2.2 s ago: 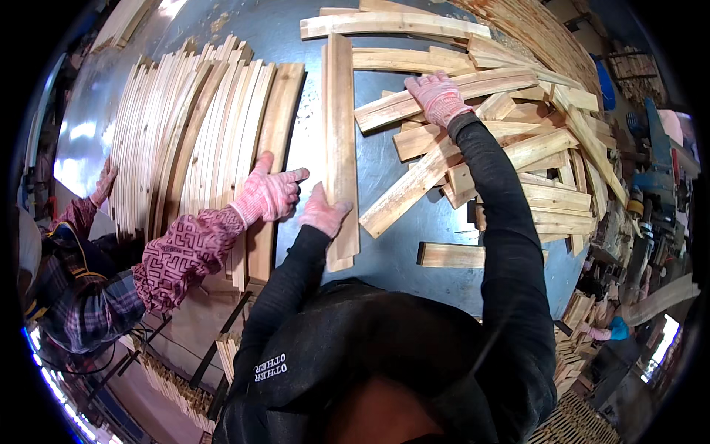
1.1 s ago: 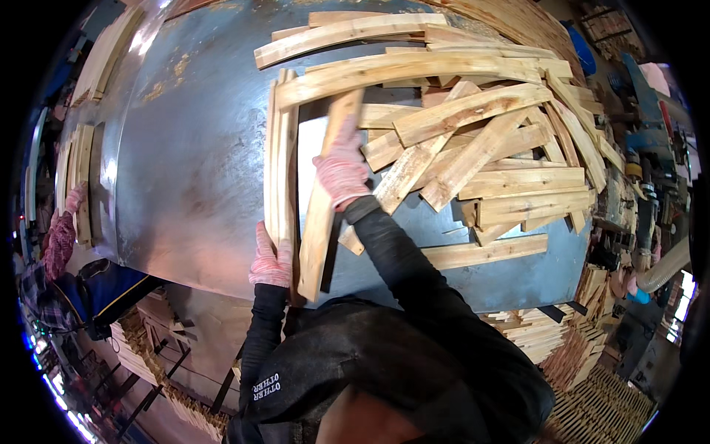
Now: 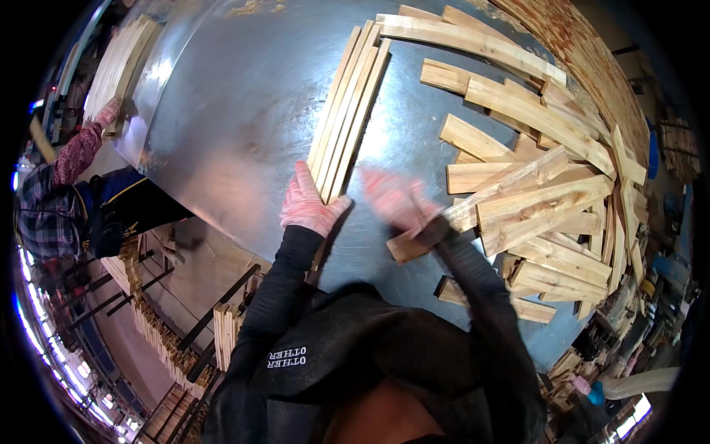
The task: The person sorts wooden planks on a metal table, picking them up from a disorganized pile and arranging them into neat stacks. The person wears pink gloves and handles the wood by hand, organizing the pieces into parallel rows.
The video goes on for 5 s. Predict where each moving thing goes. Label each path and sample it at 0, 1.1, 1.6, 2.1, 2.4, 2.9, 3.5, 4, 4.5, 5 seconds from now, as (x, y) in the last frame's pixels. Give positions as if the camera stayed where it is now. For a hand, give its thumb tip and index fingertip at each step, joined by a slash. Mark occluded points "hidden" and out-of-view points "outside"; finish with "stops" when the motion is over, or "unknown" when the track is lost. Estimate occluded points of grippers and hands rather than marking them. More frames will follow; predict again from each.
bundle of pale wooden planks: (343, 122) (343, 151) (356, 141) (268, 122) (265, 138) (273, 123) (204, 134) stops
yellowish knotty wooden plank: hidden (354, 176) (356, 173) (273, 145) (245, 143) (260, 119) (318, 162) (293, 167) (351, 169) hidden
pinkish wooden planks: hidden (388, 168) (438, 161) (334, 144) (303, 141) (282, 154) (282, 154) (274, 152) (248, 149) (255, 153)
left hand: (344, 200)/(295, 163) (326, 225)/(303, 180) (330, 214)/(313, 183) (240, 195)/(227, 174) (234, 199)/(224, 170) (256, 202)/(223, 173) (220, 184)/(198, 170) (280, 185)/(264, 172) (235, 189)/(229, 178) (252, 237)/(234, 207)
right hand: (377, 180)/(380, 162) (381, 121)/(396, 123) (437, 89)/(455, 108) (277, 105)/(297, 114) (295, 123)/(322, 102) (248, 165)/(260, 144) (334, 203)/(344, 193) (285, 193)/(305, 174) (377, 140)/(359, 134) (299, 71)/(297, 40)

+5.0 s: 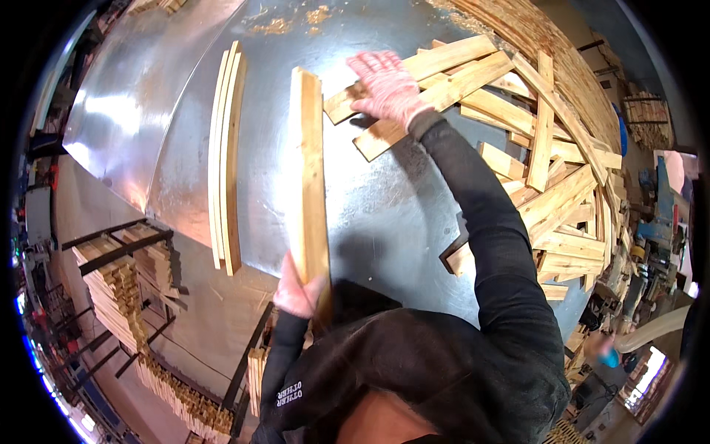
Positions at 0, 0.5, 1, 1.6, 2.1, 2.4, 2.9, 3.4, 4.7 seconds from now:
bundle of pale wooden planks: (225, 155) (225, 155) (225, 155) (225, 155) (227, 154) (258, 153) (257, 146) (253, 145) (248, 172)
pinkish wooden planks: (309, 189) (163, 161) (166, 167) (166, 167) (166, 167) (166, 167) (166, 149) (191, 130) (191, 130)
light wooden plank: (410, 75) (424, 99) (352, 134) (341, 162) hidden hidden hidden hidden hidden
light wooden plank: (435, 102) (449, 99) (446, 102) hidden hidden hidden hidden hidden hidden
long yellowish wooden plank: hidden (466, 93) (466, 93) (464, 90) (448, 85) (373, 83) hidden hidden hidden
small bunch of wooden planks: hidden hidden hidden hidden hidden hidden hidden (564, 129) (426, 183)
left hand: (317, 277)/(289, 249) (172, 215)/(150, 201) (350, 188)/(357, 179) (355, 201)/(343, 188) (248, 221)/(205, 199) (263, 220)/(226, 198) (190, 205)/(156, 197) (260, 176)/(234, 137) (433, 175)/(426, 169)
right hand: (353, 102)/(349, 68) (412, 139)/(456, 122) (405, 153)/(426, 133) (444, 112)/(461, 82) (462, 108)/(479, 88) (380, 42)/(367, 70) (186, 201)/(181, 192) (539, 135)/(555, 110) (478, 195)/(492, 157)

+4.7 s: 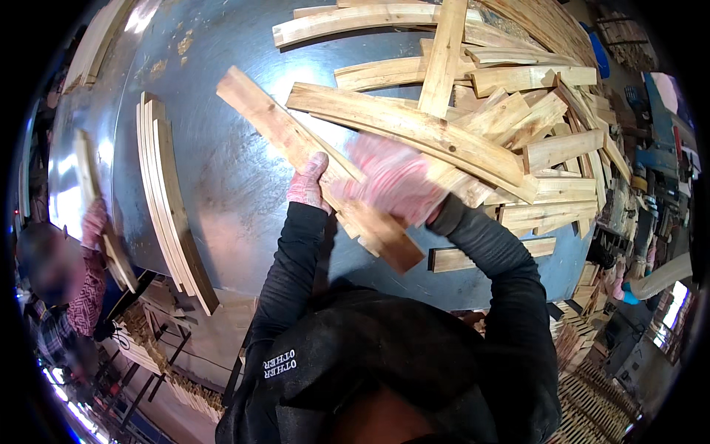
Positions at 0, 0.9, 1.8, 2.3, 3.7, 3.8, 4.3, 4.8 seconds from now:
small bunch of wooden planks: (316, 166) (277, 174) (232, 187) (228, 192) hidden hidden hidden hidden
tan wooden plank: (410, 131) (298, 153) (237, 189) (227, 192) hidden hidden hidden hidden
yellowish wooden plank: hidden hidden hidden hidden (383, 143) (452, 212) (227, 171) (233, 195)
left hand: (318, 157)/(317, 150) (292, 178)/(270, 176) (242, 212)/(199, 203) (240, 222)/(221, 200) (354, 175)/(341, 105) (395, 192)/(399, 115) (248, 226)/(234, 217) (393, 222)/(383, 164)
right hand: (356, 169)/(368, 116) (295, 167)/(307, 149) (243, 200)/(255, 188) (249, 190)/(256, 183) (446, 210)/(457, 161) (490, 223)/(482, 183) (429, 48)/(425, 14) (500, 139)/(537, 142)

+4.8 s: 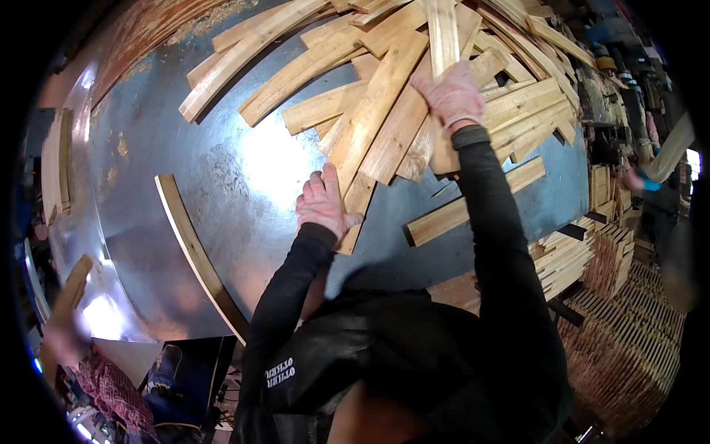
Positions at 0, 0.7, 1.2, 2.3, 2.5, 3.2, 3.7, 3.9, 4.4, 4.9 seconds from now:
brownish wooden plank: (372, 117) (310, 225) (242, 234) (253, 223) stops
pair of tan wooden planks: hidden (426, 86) (306, 187) (473, 173) (453, 170) (394, 188) (354, 178) (331, 182) hidden hidden
bunch of knotty wooden planks: hidden hidden hidden (364, 119) (361, 161) (364, 182) (321, 178) (300, 190) (297, 178) (311, 203)
stack of pale wooden planks: hidden (500, 118) (500, 118) (500, 118) (500, 118) (500, 118) (497, 120) (492, 124) (332, 172) (324, 203)
left hand: (352, 214)/(314, 166) (323, 261)/(323, 238) (275, 268)/(278, 249) (361, 221)/(331, 185) (377, 231)/(363, 202) (385, 291)/(369, 253) (367, 277)/(349, 243) (353, 272)/(334, 244) (332, 247)/(288, 238) (350, 277)/(298, 269)
right hand: (410, 81)/(454, 63) (391, 99)/(431, 82) (315, 231)/(321, 179) (492, 221)/(455, 198) (451, 234)/(428, 209) (461, 225)/(454, 186) (492, 142)/(479, 115) (494, 142)/(474, 116) (305, 125)/(294, 113) (297, 191)/(302, 159)

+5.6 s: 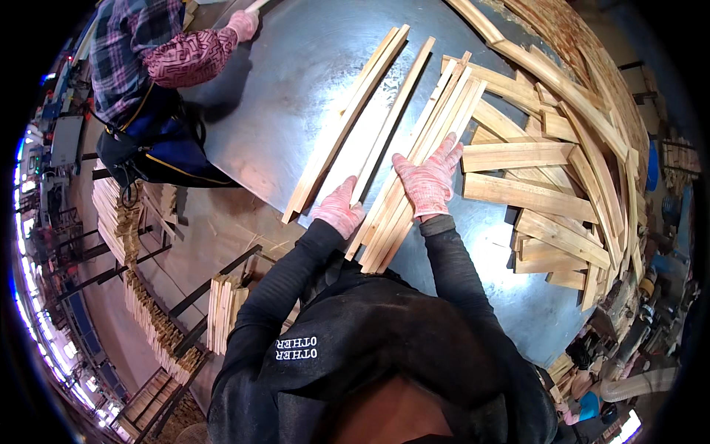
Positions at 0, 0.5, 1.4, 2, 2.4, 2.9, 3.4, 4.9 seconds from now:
yellowish wooden plank: (342, 122) (342, 122) (318, 130) (283, 109) (266, 88) (268, 87) (268, 87) hidden
bunch of knotty wooden planks: (416, 161) (412, 156) (406, 146) (402, 153) (402, 153) (412, 151) (394, 142) (374, 141)
stack of pale wooden planks: (427, 172) (420, 166) (415, 155) (411, 159) (411, 159) (423, 160) (435, 177) (436, 167)
left hand: (361, 206)/(351, 177) (380, 220)/(359, 184) (286, 213)/(269, 190) (292, 109)/(309, 72) (264, 107)/(247, 101) (400, 163)/(387, 125) (384, 169)/(380, 148) (304, 115)/(283, 94)
right hand: (396, 159)/(455, 137) (382, 161)/(445, 139) (334, 171)/(389, 133) (346, 148)/(343, 123) (431, 142)/(454, 130) (405, 157)/(452, 145) (434, 166)/(466, 159) (409, 201)/(456, 187)

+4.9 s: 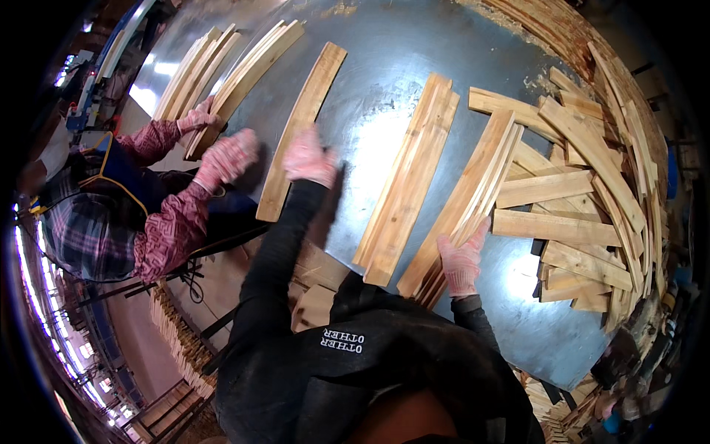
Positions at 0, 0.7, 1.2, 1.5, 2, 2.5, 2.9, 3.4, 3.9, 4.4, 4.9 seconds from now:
bunch of knotty wooden planks: (408, 178) (424, 192) (430, 182) (395, 165) (368, 143) (359, 123) stops
stack of pale wooden planks: (468, 205) (439, 201) hidden hidden hidden hidden hidden hidden hidden hidden hidden
tan wooden plank: (297, 128) (264, 74) hidden hidden hidden hidden hidden hidden hidden hidden hidden
narrow tan wooden plank: hidden hidden hidden hidden hidden (234, 79) (242, 93) (272, 80) outside outside outside
pair of light wooden planks: hidden hidden hidden hidden hidden hidden hidden hidden (533, 84) (574, 115) (494, 152)
left hand: (340, 153)/(318, 131) (421, 226)/(390, 193) (425, 237)/(397, 191) (367, 188)/(389, 183) (380, 202)/(337, 164) (243, 93)/(222, 84) (222, 93)/(218, 88) (250, 81)/(246, 65) outside (433, 175)/(439, 160) (456, 157)/(464, 169)
right hand: (442, 237)/(486, 222) (413, 230)/(447, 207) (441, 233)/(438, 217) (401, 215)/(404, 194) (385, 203)/(385, 179) (412, 140)/(418, 117) (460, 193)/(471, 174) (454, 175)/(465, 161) (385, 7)/(385, 12) (509, 91)/(536, 69) (473, 232)/(477, 211)

